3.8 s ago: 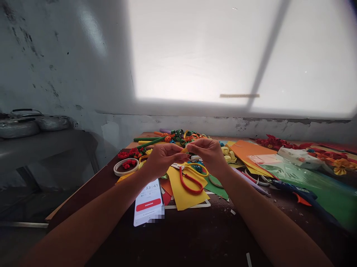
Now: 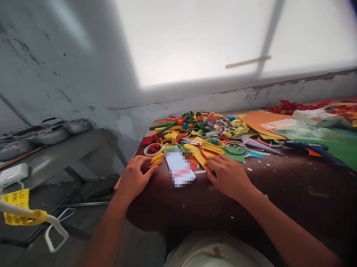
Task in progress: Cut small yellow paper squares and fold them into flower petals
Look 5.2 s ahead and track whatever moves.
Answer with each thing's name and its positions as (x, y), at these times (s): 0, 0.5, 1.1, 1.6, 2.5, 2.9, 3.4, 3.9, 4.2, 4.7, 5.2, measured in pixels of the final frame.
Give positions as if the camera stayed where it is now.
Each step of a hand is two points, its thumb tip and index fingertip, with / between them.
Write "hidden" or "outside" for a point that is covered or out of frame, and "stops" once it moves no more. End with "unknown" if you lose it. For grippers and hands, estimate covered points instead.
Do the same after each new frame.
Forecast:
yellow paper square: (202, 153) (202, 153) (202, 153) (211, 126) (201, 132) (192, 125) (169, 105) (154, 102) (170, 109) (199, 135) (204, 129)
scissors with red and yellow handles: (206, 147) (206, 147) (206, 147) (206, 147) (206, 147) (206, 147) (203, 146) (221, 119) (217, 122) (210, 149) (210, 149)
left hand: (155, 166)/(152, 161) (156, 168)/(157, 164) (153, 166)/(151, 157) (167, 160)/(168, 154) (194, 121)/(197, 127) (192, 120)/(188, 118) (169, 107)/(161, 101) (150, 103)/(137, 95) (164, 104)/(151, 97) (195, 126)/(194, 113) (205, 126)/(199, 129)
right hand: (207, 168)/(205, 169) (206, 170)/(206, 169) (207, 167)/(207, 169) (235, 127)/(231, 132) (207, 128)/(202, 127) (210, 129)/(204, 116) (207, 150)/(201, 137) (217, 123)/(223, 111) (208, 130)/(212, 120) (209, 126)/(202, 130) (205, 131)/(203, 131)

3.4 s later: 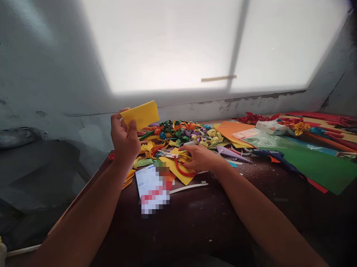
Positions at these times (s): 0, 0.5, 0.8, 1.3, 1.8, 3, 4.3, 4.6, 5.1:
yellow paper square: (141, 116) (121, 112) (143, 121) (175, 150) (180, 143) (181, 145) (161, 149) (168, 156) (170, 145)
scissors with red and yellow handles: (181, 159) (198, 131) (194, 135) (187, 165) stops
left hand: (139, 119)/(129, 111) (113, 114)/(95, 103) (133, 116)/(117, 106) (169, 140)/(168, 125) (180, 140)/(175, 142) (179, 143)/(175, 142) (159, 128)/(156, 136) (165, 136)/(165, 138) (169, 142)/(171, 143)
right hand: (186, 164)/(179, 150) (194, 136)/(200, 123) (185, 143)/(190, 132) (185, 140)/(179, 143) (179, 146)/(178, 145) (177, 149)/(177, 146) (179, 144)/(180, 147) (172, 153)/(184, 159) (185, 131)/(181, 149)

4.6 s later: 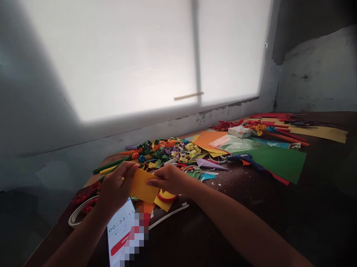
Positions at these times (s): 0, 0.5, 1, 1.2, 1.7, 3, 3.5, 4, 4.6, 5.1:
yellow paper square: (144, 185) (147, 172) (150, 171) (148, 170) (150, 176) (118, 165) (101, 161) (103, 160) (110, 162) (109, 163)
scissors with red and yellow handles: (166, 195) (166, 195) (166, 195) (166, 195) (166, 195) (165, 165) (157, 179) (159, 185) (151, 189) (149, 190)
left hand: (136, 166)/(138, 168) (142, 171)/(145, 171) (154, 177)/(153, 182) (150, 172)/(153, 172) (148, 169)/(151, 171) (119, 157)/(122, 162) (96, 154)/(102, 160) (99, 153)/(104, 160) (104, 161)/(108, 161) (102, 162)/(106, 161)
right hand: (145, 183)/(161, 186) (155, 157)/(157, 175) (152, 170)/(156, 173) (153, 171)/(151, 171) (160, 170)/(155, 176) (164, 174)/(164, 157) (150, 188)/(158, 163) (162, 188)/(160, 171) (149, 183)/(150, 185) (149, 187)/(148, 187)

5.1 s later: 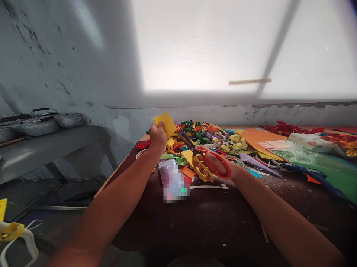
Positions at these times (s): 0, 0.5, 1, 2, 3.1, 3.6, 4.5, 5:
yellow paper square: (166, 124) (169, 123) (171, 124) (180, 129) (174, 126) (175, 128) (184, 133) (187, 133)
scissors with red and yellow handles: (202, 155) (203, 155) (204, 154) (209, 148) (199, 156) (193, 151) stops
left hand: (161, 121)/(164, 122) (166, 117)/(166, 122) (169, 118)/(169, 123) (179, 121)/(175, 129) (171, 119)/(170, 125) (173, 121)/(172, 126) (179, 130)/(181, 133) (181, 131)/(184, 133)
right hand: (205, 152)/(196, 153) (209, 148)/(193, 152) (210, 146)/(193, 149) (219, 139)/(202, 160) (198, 164)/(198, 164) (194, 206)/(202, 203) (190, 150)/(206, 156) (187, 157)/(203, 162)

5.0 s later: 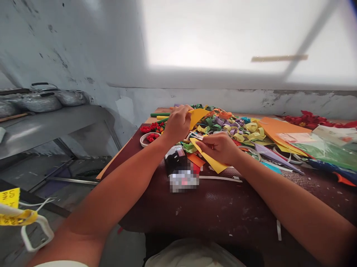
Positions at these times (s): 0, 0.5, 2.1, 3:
yellow paper square: (197, 116) (198, 117) (184, 118) (183, 124)
left hand: (190, 113)/(194, 116) (191, 113)/(194, 116) (178, 112)/(177, 118) (183, 113)/(172, 122)
right hand: (197, 143)/(214, 150) (198, 143)/(215, 148) (192, 143)/(200, 158) (192, 146)/(201, 161)

